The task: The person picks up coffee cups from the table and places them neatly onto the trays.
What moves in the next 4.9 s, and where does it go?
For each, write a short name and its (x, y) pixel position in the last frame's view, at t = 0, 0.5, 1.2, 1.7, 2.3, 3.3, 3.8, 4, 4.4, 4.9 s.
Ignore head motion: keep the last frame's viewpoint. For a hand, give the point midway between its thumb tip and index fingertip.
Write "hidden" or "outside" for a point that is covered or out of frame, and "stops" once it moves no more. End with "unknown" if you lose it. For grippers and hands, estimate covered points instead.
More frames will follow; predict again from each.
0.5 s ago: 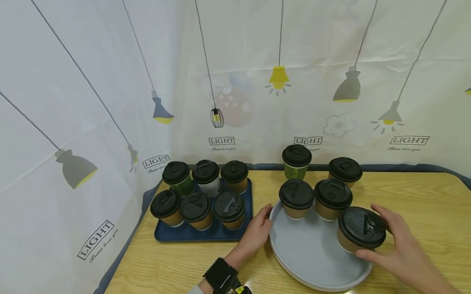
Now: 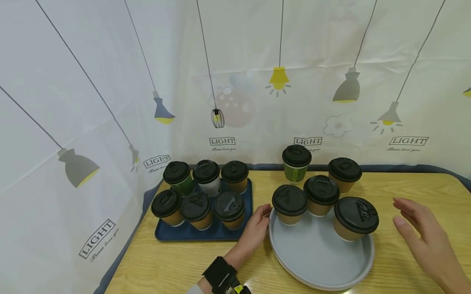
brown coffee cup with black lid: (289, 205) (285, 214) (286, 229) (288, 233) (290, 238) stops
brown coffee cup with black lid: (321, 196) (309, 195) (295, 199) (291, 201) stops
brown coffee cup with black lid: (355, 220) (346, 209) (330, 198) (325, 197) (320, 196) stops
brown coffee cup with black lid: (344, 175) (344, 175) (344, 175) (344, 175) (343, 174) (355, 171) (367, 181) (370, 186) (369, 200) (359, 214)
right hand: (386, 202) (389, 196) (379, 189) (357, 172) (339, 165) (349, 163) (360, 172) (363, 177) (360, 192) (349, 207)

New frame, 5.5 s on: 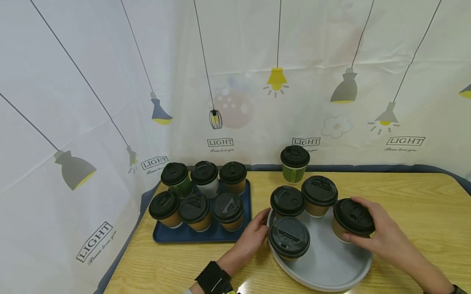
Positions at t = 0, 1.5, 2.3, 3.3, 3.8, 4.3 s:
brown coffee cup with black lid: (289, 238) (301, 251) (325, 260) (351, 255) (359, 243) (359, 234)
brown coffee cup with black lid: (287, 203) (283, 216) (286, 234) (306, 254) (324, 260) (337, 262)
brown coffee cup with black lid: (319, 196) (306, 196) (291, 201) (283, 219) (286, 232) (292, 243)
brown coffee cup with black lid: (352, 221) (344, 209) (325, 198) (303, 197) (292, 202) (287, 208)
right hand: (342, 212) (370, 200) (370, 201) (361, 205) (359, 200) (346, 177)

